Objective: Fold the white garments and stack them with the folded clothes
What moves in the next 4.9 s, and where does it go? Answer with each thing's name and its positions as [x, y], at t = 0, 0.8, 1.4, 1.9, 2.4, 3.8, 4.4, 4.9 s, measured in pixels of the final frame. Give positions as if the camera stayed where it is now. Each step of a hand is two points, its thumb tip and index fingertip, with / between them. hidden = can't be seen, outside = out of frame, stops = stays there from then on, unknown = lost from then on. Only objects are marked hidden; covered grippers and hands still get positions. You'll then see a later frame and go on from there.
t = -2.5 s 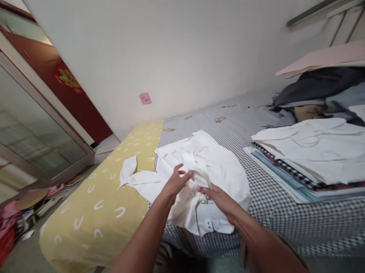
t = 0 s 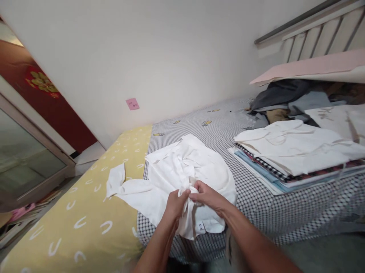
right hand: [188, 191]/[196, 190] [194, 196]/[186, 185] [196, 199]/[191, 200] [200, 216]/[199, 218] unknown

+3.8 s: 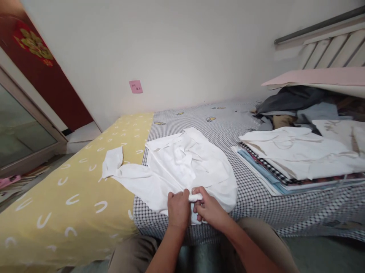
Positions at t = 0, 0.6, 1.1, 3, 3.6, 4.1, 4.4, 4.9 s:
left hand: [186, 197]/[188, 198] [186, 197]/[188, 197] [188, 198]/[188, 199] [186, 196]/[184, 188] [183, 182]/[183, 191] [182, 195]/[183, 191] [185, 198]/[187, 198] [191, 192]/[198, 191]
right hand: [196, 206]/[192, 195] [199, 200]/[190, 196] [190, 207]/[191, 202] [201, 193]/[199, 200] [205, 191]/[207, 200] [215, 193]/[214, 206] [199, 186]/[201, 178] [210, 167]/[215, 174]

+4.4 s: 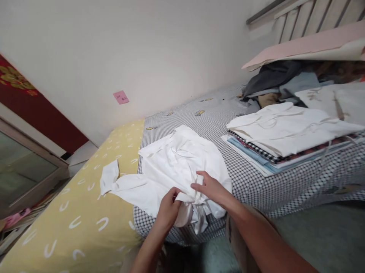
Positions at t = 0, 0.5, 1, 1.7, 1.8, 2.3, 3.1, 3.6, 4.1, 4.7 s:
left hand: [182, 199]/[184, 199] [189, 191]/[195, 189] [186, 186]/[190, 190] [180, 194]/[177, 192] [180, 193]/[177, 191] [175, 182]/[175, 190] [170, 177]/[175, 178] [171, 163]/[172, 170] [170, 165]/[175, 171] [138, 193]/[136, 189]
right hand: [194, 185]/[196, 176] [201, 163]/[208, 169] [220, 174]/[219, 176] [202, 208]/[205, 208] [202, 207]/[204, 206] [189, 208]/[192, 208] [194, 193]/[198, 203] [201, 193]/[207, 209] [209, 197]/[216, 215] [236, 202]/[232, 201]

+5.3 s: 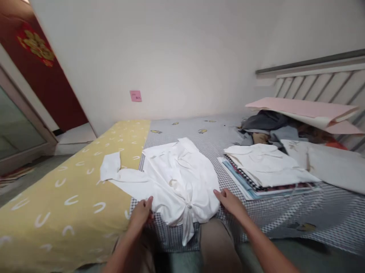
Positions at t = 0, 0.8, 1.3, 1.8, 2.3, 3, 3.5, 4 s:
white long-sleeved shirt: [179, 179] [183, 181] [187, 184] [187, 183] [187, 180] [186, 183] stops
left hand: [153, 197]/[152, 206] [156, 208]/[157, 219] [151, 216]/[152, 218] [157, 215]/[167, 221] [171, 211]/[170, 215] [167, 221]/[171, 229] [151, 219]/[159, 222] [163, 225]/[166, 234]
right hand: [217, 191]/[221, 197] [223, 192]/[220, 194] [232, 200]/[235, 200] [226, 200]/[226, 198] [231, 201]/[231, 203] [220, 211]/[226, 215] [220, 216]/[224, 217] [219, 205]/[224, 213]

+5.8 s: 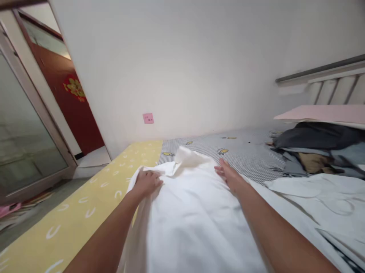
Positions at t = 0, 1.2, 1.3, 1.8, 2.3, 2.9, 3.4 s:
white long-sleeved shirt: [197, 216] [189, 243] [189, 243] [189, 219] [196, 229] stops
right hand: [220, 160]/[218, 160] [254, 240]/[253, 217] outside/[266, 249] outside outside/[248, 245] [207, 182]/[205, 177] [210, 178]/[210, 173]

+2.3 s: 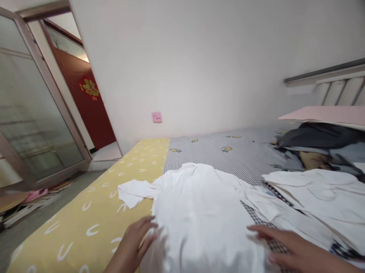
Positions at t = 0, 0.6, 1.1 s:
left hand: [153, 236]/[158, 227] [173, 177]/[173, 173] [173, 173]/[169, 169]
right hand: [254, 234]/[242, 218] [211, 174]/[210, 170] [214, 171]/[214, 167]

